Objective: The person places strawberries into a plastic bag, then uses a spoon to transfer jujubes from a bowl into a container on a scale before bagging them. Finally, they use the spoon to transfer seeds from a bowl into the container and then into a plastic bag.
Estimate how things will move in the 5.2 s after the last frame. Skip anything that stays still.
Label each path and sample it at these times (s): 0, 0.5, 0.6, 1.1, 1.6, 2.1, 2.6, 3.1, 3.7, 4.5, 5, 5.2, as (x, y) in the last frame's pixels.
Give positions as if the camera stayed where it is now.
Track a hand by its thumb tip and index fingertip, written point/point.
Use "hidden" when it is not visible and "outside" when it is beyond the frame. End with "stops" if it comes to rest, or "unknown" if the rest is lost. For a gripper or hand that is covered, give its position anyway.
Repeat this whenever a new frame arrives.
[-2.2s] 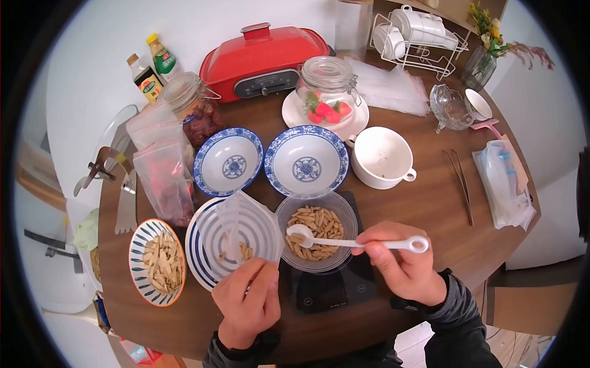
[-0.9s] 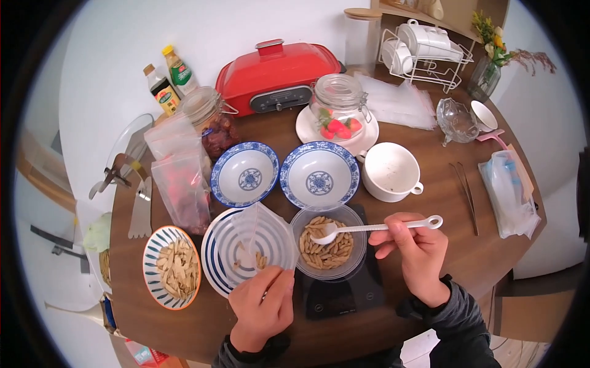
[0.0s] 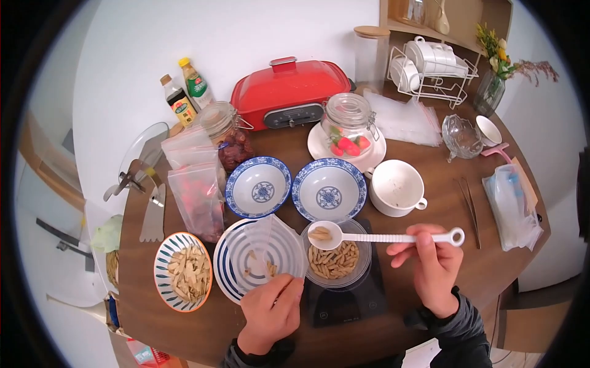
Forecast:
white plastic spoon: (383, 238) (380, 252) (392, 247) (391, 253) (377, 275) (364, 260) (382, 244) (377, 244) (377, 252) stops
right hand: (422, 235)/(406, 232) (415, 277)/(408, 261) (427, 275)/(420, 257) (412, 268)/(410, 259) (385, 277)/(384, 270) (374, 270)/(376, 264) (397, 243)/(390, 242) (401, 241)/(391, 241) (399, 249)/(391, 244) stops

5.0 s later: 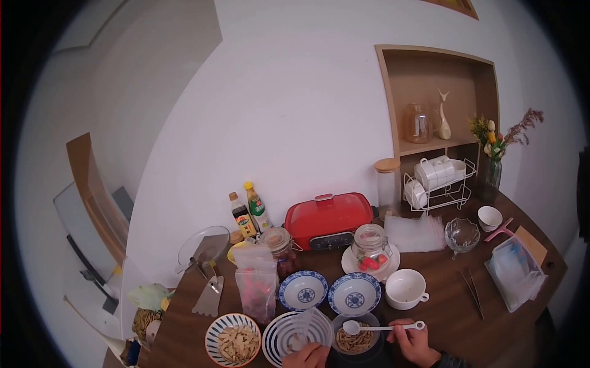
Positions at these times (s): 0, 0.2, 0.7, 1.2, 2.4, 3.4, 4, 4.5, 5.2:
clear zip bag with seeds: (307, 329) (307, 329) (307, 328) (307, 328) (249, 302) (297, 321) stops
left hand: (324, 353)/(325, 348) (324, 353)/(326, 347) (323, 350)/(324, 346) (322, 351)/(322, 346) (256, 329)/(255, 325) (318, 351)/(323, 344) stops
right hand: (396, 326)/(391, 324) (396, 326)/(391, 324) (395, 327)/(391, 324) (392, 329)/(389, 326) (395, 329)/(391, 326) (394, 328)/(391, 325) (396, 324)/(392, 319) (389, 325)/(389, 318) (370, 330)/(372, 323)

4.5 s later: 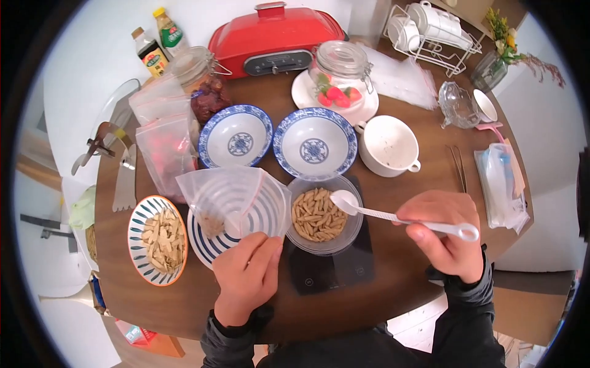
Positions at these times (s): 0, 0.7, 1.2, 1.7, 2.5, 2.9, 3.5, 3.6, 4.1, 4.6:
white plastic spoon: (398, 218) (371, 225) (356, 210) (354, 199) (353, 202) (357, 198) (352, 191) (352, 190) (374, 175) (359, 205)
right hand: (402, 229)/(403, 215) (364, 231)/(369, 219) (359, 212)/(356, 205) (366, 190)/(357, 189) (361, 201)/(355, 196) (364, 200)/(361, 192) (367, 182)/(357, 179) (370, 175)/(359, 177) (409, 154)/(394, 163) (404, 206)/(389, 192)

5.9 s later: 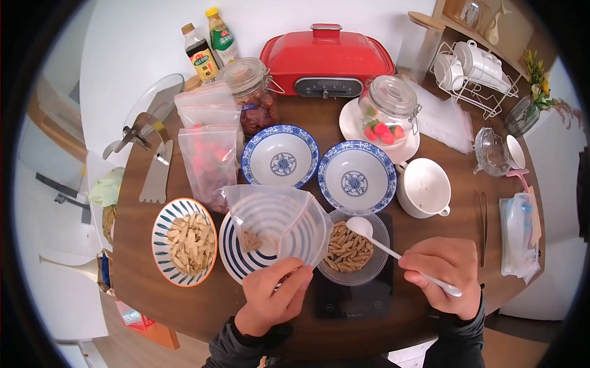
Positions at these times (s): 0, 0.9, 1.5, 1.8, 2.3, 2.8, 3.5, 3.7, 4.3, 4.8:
white plastic spoon: (401, 259) (375, 276) (383, 253) (388, 244) (417, 221) (398, 269) (399, 259) (390, 269) (394, 265) (404, 265)
right hand: (400, 280)/(403, 266) (373, 291)/(378, 276) (389, 258)/(387, 248) (400, 241)/(393, 235) (454, 206)/(439, 213) (420, 296)/(419, 280) (396, 273)/(399, 260) (391, 281)/(394, 267) (396, 273)/(397, 264) (404, 269)/(406, 264)

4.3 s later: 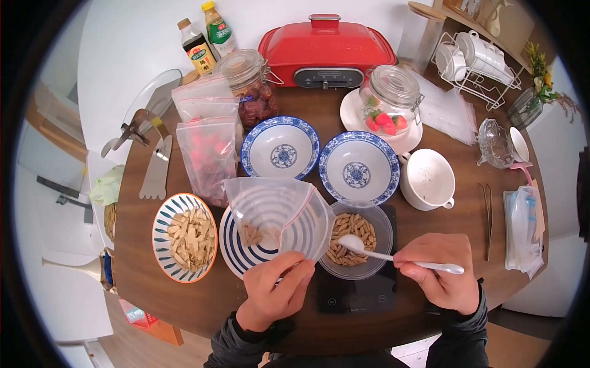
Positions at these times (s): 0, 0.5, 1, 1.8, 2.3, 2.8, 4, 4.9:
white plastic spoon: (398, 259) (408, 259) (424, 247) (397, 244) (401, 248) (435, 247) (427, 248) (401, 249)
right hand: (400, 267)/(402, 259) (408, 264)/(411, 258) (424, 250)/(427, 245) (398, 261)/(410, 243) (401, 260)/(408, 246) (433, 245)/(434, 242) (420, 251)/(424, 244) (398, 256)/(402, 246)

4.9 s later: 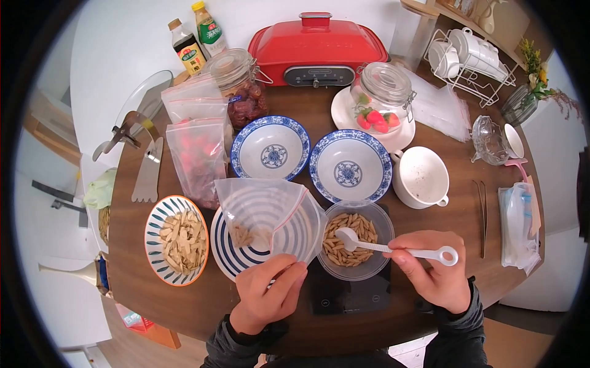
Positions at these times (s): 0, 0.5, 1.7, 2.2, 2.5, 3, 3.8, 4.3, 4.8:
white plastic spoon: (394, 249) (395, 246) (423, 225) (418, 277) (405, 265) (386, 258) (398, 268) (404, 258) (399, 256)
clear zip bag with seeds: (270, 216) (270, 216) (270, 225) (273, 233) (272, 228) (275, 227) stops
left hand: (300, 270)/(302, 264) (297, 272)/(301, 267) (302, 275)/(304, 271) (304, 280)/(307, 277) (296, 276)/(298, 273) stops
right hand: (391, 257)/(395, 247) (392, 251)/(393, 243) (467, 219)/(447, 218) (429, 300)/(426, 285) (406, 275)/(409, 267) (388, 279)/(390, 267) (396, 284)/(400, 271) (400, 265)/(404, 257) (399, 259)/(398, 254)

